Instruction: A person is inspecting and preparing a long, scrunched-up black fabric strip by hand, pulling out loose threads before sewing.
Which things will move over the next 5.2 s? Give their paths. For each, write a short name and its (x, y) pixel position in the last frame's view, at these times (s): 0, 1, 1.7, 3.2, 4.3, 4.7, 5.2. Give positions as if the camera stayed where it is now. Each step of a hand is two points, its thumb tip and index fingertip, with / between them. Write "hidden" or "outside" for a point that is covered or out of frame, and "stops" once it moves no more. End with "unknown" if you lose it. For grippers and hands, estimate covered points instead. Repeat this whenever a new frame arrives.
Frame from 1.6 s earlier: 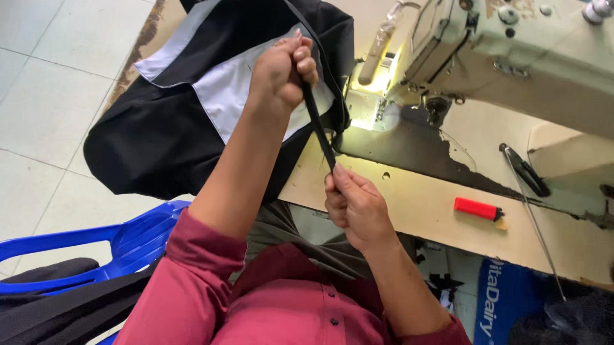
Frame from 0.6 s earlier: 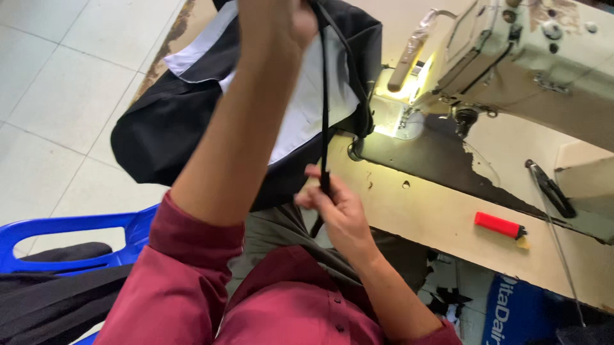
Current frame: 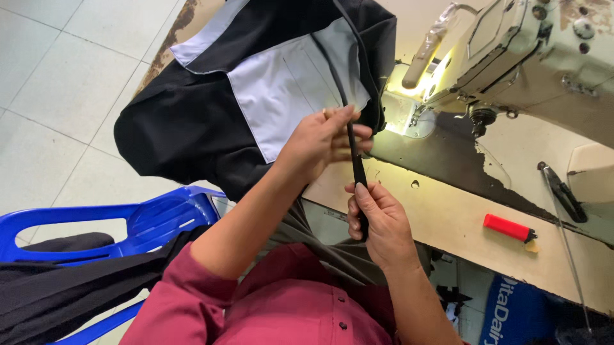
long black fabric strip: (351, 139) (347, 134) (348, 136) (356, 130) (375, 141) (414, 167) (421, 183)
black trousers with white pockets: (254, 96) (254, 96) (254, 96) (254, 96) (254, 96) (254, 96) (259, 74)
left hand: (354, 106)/(360, 117) (341, 66)/(350, 79) (297, 65)/(288, 58) (387, 156)/(391, 181) (393, 172)/(397, 190) (382, 293)/(366, 282) (333, 55)/(313, 18)
right hand: (361, 186)/(349, 189) (351, 163)/(334, 178) (373, 208)/(354, 221) (383, 191)/(366, 217) (440, 227)/(430, 244) (426, 185)/(404, 178) (428, 216)/(413, 214)

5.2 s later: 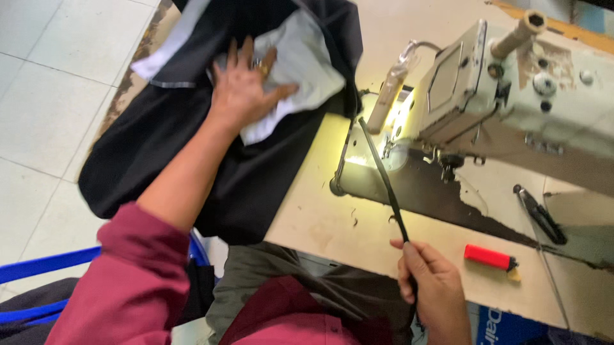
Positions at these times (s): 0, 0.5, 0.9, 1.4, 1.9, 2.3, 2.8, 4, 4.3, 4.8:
long black fabric strip: (397, 213) (394, 223) (397, 235) (392, 218) (379, 234) (380, 229) (377, 228) (381, 231) stops
black trousers with white pockets: (216, 120) (237, 111) (219, 125) stops
left hand: (297, 87)/(274, 49) (300, 20)/(285, 27) (372, 205)/(370, 223) (367, 134)/(357, 143) (371, 156)/(352, 161) (380, 166)/(369, 170) (377, 176)/(371, 180) (370, 166)/(364, 162) (374, 168)/(365, 163) (368, 161)/(357, 158)
right hand: (406, 248)/(392, 244) (406, 247)/(389, 243) (405, 249)/(387, 247) (397, 263)/(398, 256) (415, 321)/(407, 319) (367, 192)/(376, 190) (368, 183)/(367, 184) (375, 180)/(375, 179) (377, 179)/(377, 179) (372, 186)/(374, 184)

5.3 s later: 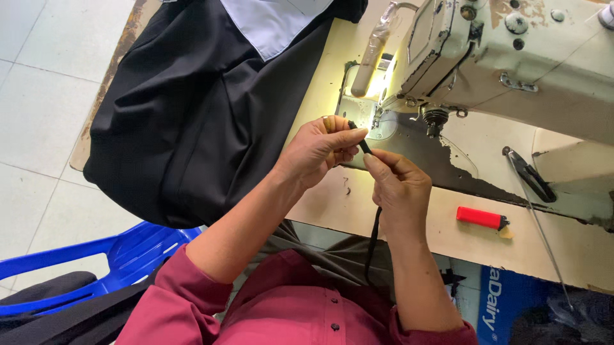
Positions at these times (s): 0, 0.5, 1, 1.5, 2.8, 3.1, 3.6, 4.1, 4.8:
long black fabric strip: (378, 206) (361, 176) (369, 211) (368, 216) (369, 221) (365, 222) (362, 226) (365, 224) (365, 232)
left hand: (364, 134)/(354, 134) (363, 149)/(357, 152) (365, 152)/(359, 153) (368, 155)/(362, 157) (365, 153)/(358, 154) (362, 151)/(357, 151) (358, 146)/(354, 147) (366, 172)/(359, 166) (356, 195)/(357, 187)
right hand: (368, 158)/(372, 154) (364, 164)/(360, 157) (362, 161)/(362, 160) (365, 165)/(362, 166) (364, 170)/(365, 172) (361, 173)/(362, 175) (359, 175)/(358, 178) (362, 173)/(361, 176) (359, 185)/(358, 184)

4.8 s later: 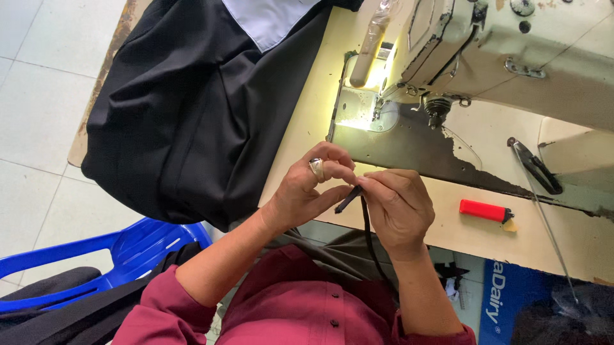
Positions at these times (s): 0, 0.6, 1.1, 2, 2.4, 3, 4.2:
long black fabric strip: (366, 225) (364, 225) (357, 223) (364, 224) (363, 227) (367, 226) (360, 209)
left hand: (356, 189)/(358, 179) (349, 196)/(354, 199) (364, 182)/(360, 168) (357, 172)/(353, 167) (363, 175)/(358, 170) (359, 162)/(355, 163) (355, 146)/(360, 147)
right hand: (360, 178)/(359, 177) (361, 176)/(359, 174) (358, 184)/(353, 187) (361, 184)/(358, 186) (362, 182)/(362, 183) (361, 183)/(362, 185) (362, 163)/(364, 156)

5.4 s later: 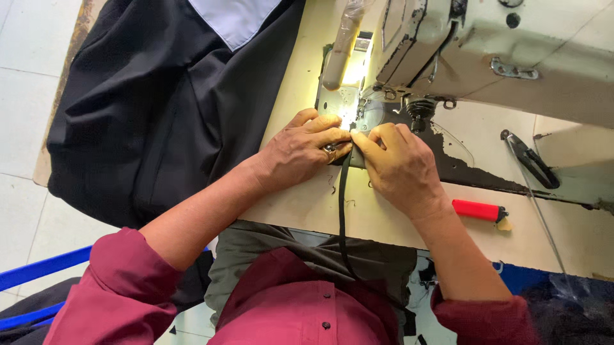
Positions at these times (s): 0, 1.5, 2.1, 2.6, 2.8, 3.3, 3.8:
long black fabric strip: (342, 216) (343, 215) (344, 215) (347, 201) stops
left hand: (344, 146)/(347, 147) (349, 141)/(348, 141) (346, 143)/(352, 142) (344, 132)/(354, 129) (344, 130)/(355, 127) (341, 128)/(358, 125) (339, 128)/(353, 128)
right hand: (366, 146)/(359, 141) (373, 135)/(358, 137) (378, 134)/(360, 131) (377, 137)/(360, 128) (377, 137)/(360, 126) (376, 137)/(359, 127) (582, 293)/(564, 275)

